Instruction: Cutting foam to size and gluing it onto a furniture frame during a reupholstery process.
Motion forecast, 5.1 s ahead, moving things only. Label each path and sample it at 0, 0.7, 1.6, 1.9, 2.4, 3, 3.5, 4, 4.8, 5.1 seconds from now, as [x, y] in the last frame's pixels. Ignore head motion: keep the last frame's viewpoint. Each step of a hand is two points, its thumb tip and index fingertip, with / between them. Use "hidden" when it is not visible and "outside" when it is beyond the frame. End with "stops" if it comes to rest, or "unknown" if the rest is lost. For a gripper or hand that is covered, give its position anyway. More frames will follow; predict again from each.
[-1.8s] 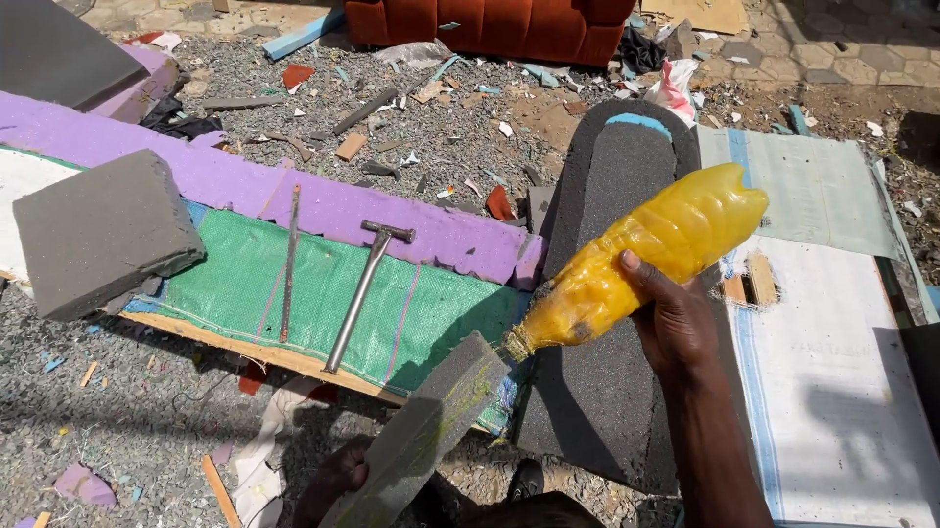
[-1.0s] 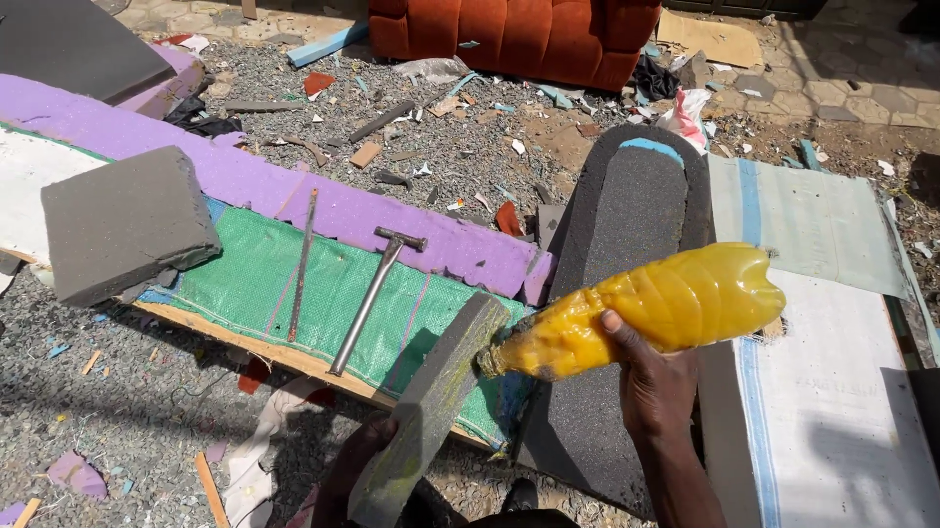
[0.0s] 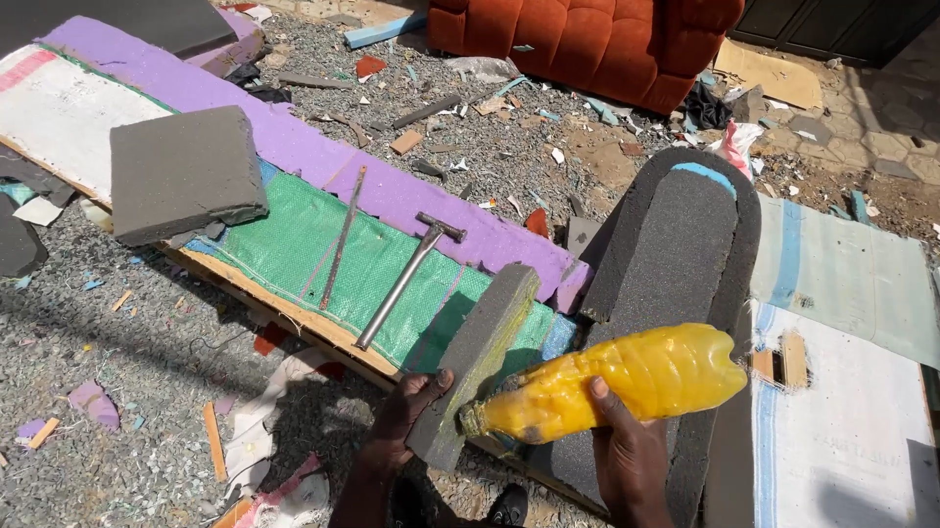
yellow plastic glue bottle: [609, 381] [617, 374] [525, 362] [416, 312] [338, 259] [325, 231] [319, 224] stops
grey foam strip: [474, 364] [461, 335] [306, 345] [216, 334] outside [63, 380] [310, 237] [505, 350] [539, 383] [542, 384]
left hand: [450, 374]/[432, 399] [452, 348]/[420, 380] [303, 361]/[331, 374] [205, 356]/[238, 360] outside [77, 395]/[97, 452] [300, 268]/[268, 300] [494, 367]/[447, 366] [531, 403]/[495, 427] [537, 406]/[506, 400]
right hand: [601, 383]/[639, 352] [605, 366]/[633, 340] [534, 341]/[525, 335] [393, 277]/[390, 281] [277, 248]/[303, 238] [316, 194]/[291, 189] [393, 391]/[388, 394] [543, 505]/[544, 495] outside/[693, 515] [682, 519]/[680, 506]

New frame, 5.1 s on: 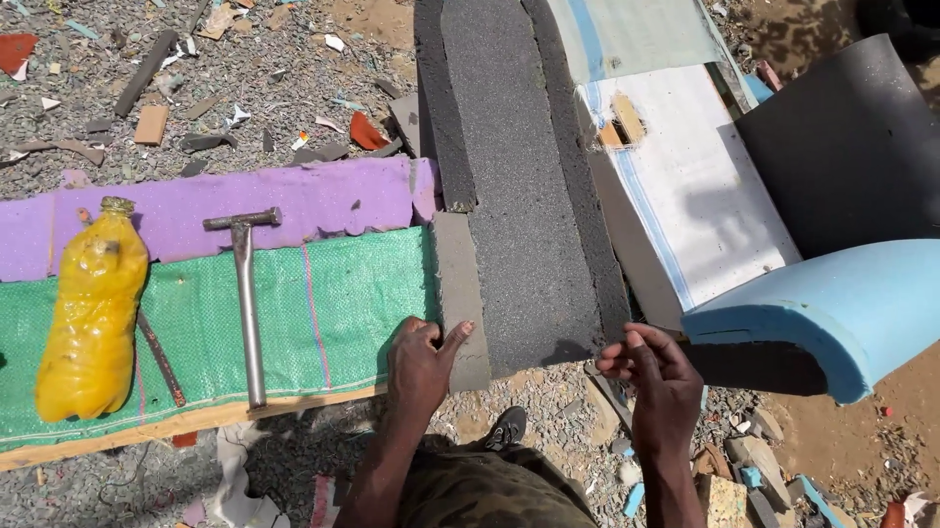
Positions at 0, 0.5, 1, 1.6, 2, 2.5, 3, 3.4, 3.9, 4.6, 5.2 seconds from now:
left hand: [468, 325]/[439, 335] [464, 323]/[434, 291] [469, 344]/[457, 306] [474, 350]/[469, 305] [470, 343]/[468, 297] [448, 262]/[428, 222] [460, 251]/[443, 211] [461, 258]/[442, 220] [476, 303]/[444, 263] [437, 314]/[418, 280] [185, 364]/[159, 359]
right hand: [631, 339]/[625, 328] [603, 376]/[595, 365] [523, 346]/[520, 323] [512, 340]/[505, 304] [494, 346]/[503, 305] [500, 282]/[503, 249] [498, 269]/[492, 246] [497, 271]/[490, 250] [508, 297]/[496, 275] [507, 322]/[498, 296] [411, 385]/[408, 391]

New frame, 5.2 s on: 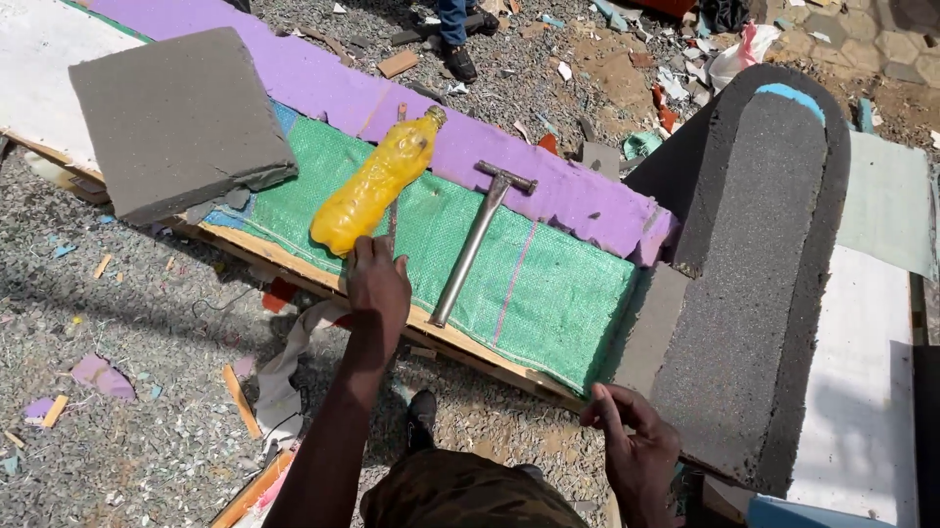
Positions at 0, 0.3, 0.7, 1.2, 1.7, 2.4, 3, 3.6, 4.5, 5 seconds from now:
yellow plastic glue bottle: [376, 183] [376, 183] [376, 183] [376, 183] [376, 183] [376, 183] [400, 200] [429, 213] [418, 218] [418, 218]
thin hacksaw blade: [394, 210] [402, 200] [428, 220] [437, 224] [567, 307] [690, 395] [781, 429] [730, 383] [659, 329] [653, 326]
left hand: [400, 259]/[387, 244] [415, 259]/[401, 247] [450, 282]/[454, 278] [457, 281]/[460, 271] [549, 408]/[550, 408] [453, 236]/[418, 185] [420, 213]/[378, 189] [451, 210]/[407, 176] [656, 267]/[657, 262] [653, 272]/[655, 267]
right hand: [600, 393]/[588, 396] [567, 381]/[555, 390] [523, 365]/[514, 373] [520, 354]/[508, 368] [575, 383]/[546, 365] [665, 459]/[644, 445] [707, 450]/[685, 461] [683, 436]/[661, 435] [641, 369]/[656, 348] [642, 351]/[656, 322]

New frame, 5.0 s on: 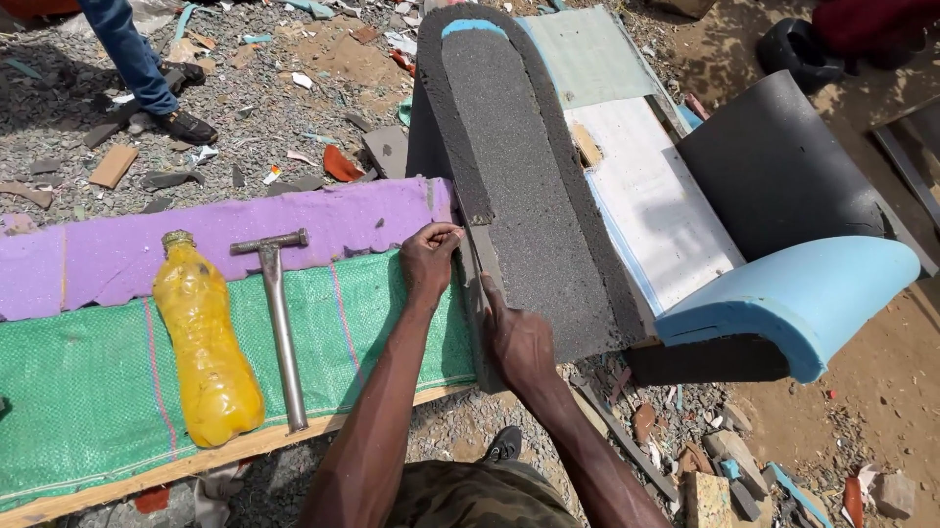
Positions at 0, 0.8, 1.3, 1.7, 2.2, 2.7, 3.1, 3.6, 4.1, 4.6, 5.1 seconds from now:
thin hacksaw blade: [482, 287] [486, 308] [490, 320] [489, 320] [493, 317] [490, 309] [500, 352] [503, 369] [508, 397] [516, 425] [523, 448]
left hand: [459, 236]/[459, 231] [458, 234]/[458, 230] [455, 235]/[456, 230] [456, 275]/[446, 279] [478, 315]/[463, 303] [479, 291]/[470, 301] [472, 291]/[472, 303] [467, 291]/[470, 304] [490, 334]/[474, 349] [481, 336]/[473, 340] [478, 335]/[466, 325]
right hand: [487, 312]/[483, 281] [494, 354]/[493, 320] [504, 367]/[498, 331] [499, 360]/[494, 327] [499, 344]/[497, 311] [493, 328]/[493, 301] [506, 367]/[498, 343] [509, 389]/[498, 368] [513, 412]/[504, 382] [524, 459]/[523, 420] [528, 472]/[525, 439]

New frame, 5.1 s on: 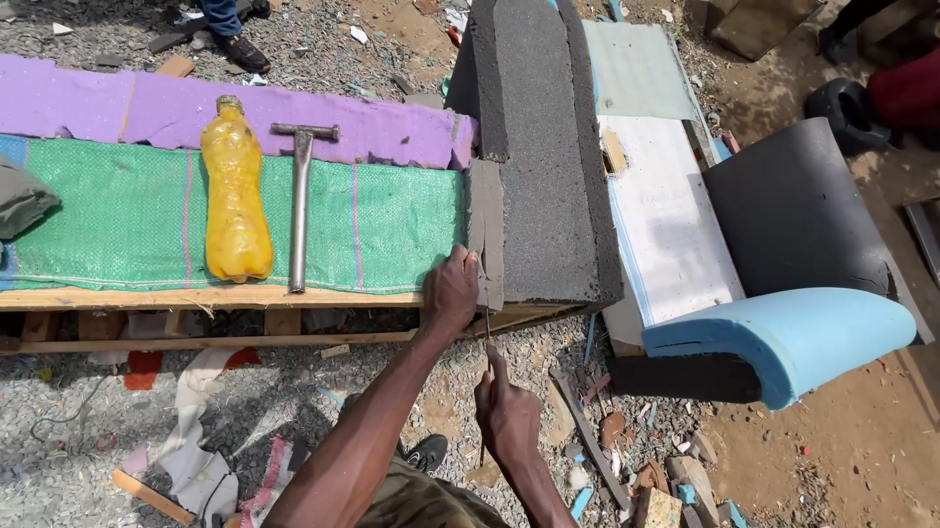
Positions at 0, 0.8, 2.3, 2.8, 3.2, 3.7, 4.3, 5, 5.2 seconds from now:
thin hacksaw blade: [488, 355] [480, 341] [611, 395] [505, 255] [482, 218] [479, 216] [479, 233] [477, 232] [479, 251]
left hand: [470, 256]/[461, 248] [469, 252]/[468, 260] [467, 238]/[456, 263] [476, 163]/[457, 173] [461, 160]/[455, 157] [457, 156]/[463, 153] [462, 166]/[479, 161] [454, 178]/[479, 159] [454, 180]/[480, 159]
right hand: [487, 377]/[491, 348] [478, 358]/[485, 330] [587, 437]/[587, 435] [511, 305]/[512, 290] [485, 245]/[488, 224] [484, 256]/[485, 219] [480, 278]/[484, 237] [473, 269]/[482, 237] [476, 285]/[480, 256]

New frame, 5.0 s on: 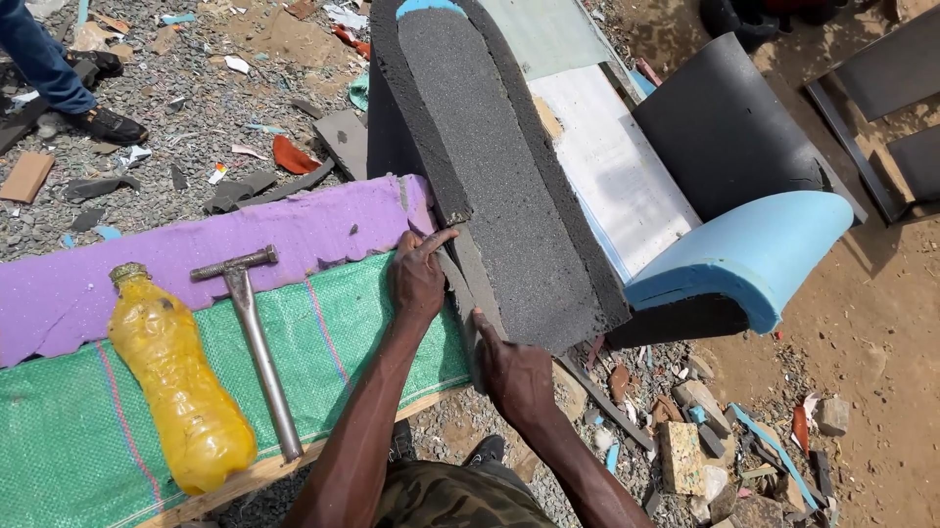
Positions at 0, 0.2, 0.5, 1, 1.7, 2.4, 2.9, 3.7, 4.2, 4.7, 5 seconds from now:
thin hacksaw blade: [474, 308] [485, 332] [477, 317] [498, 357] [490, 346] [510, 416] [513, 423] [500, 396] [539, 467] [634, 468] [607, 289]
thin grey foam offcut: hidden hidden hidden hidden hidden [463, 330] [463, 330] [463, 330] [443, 333] [415, 342] [390, 426]
left hand: [428, 253]/[451, 226] [429, 254]/[451, 226] [429, 251]/[452, 226] [462, 256]/[453, 246] [437, 265]/[464, 244] [435, 260]/[465, 246] [429, 265]/[465, 246] [423, 267]/[466, 248] [421, 265]/[458, 244] [383, 292]/[399, 266] [378, 354]/[403, 330]
right hand: [483, 350]/[482, 312] [496, 371]/[488, 337] [483, 359]/[484, 323] [512, 400]/[510, 363] [496, 387]/[493, 352] [510, 439]/[512, 434] [523, 453]/[517, 453] [503, 428]/[497, 426] [559, 525]/[563, 518] outside/[668, 511] [629, 356]/[616, 360]

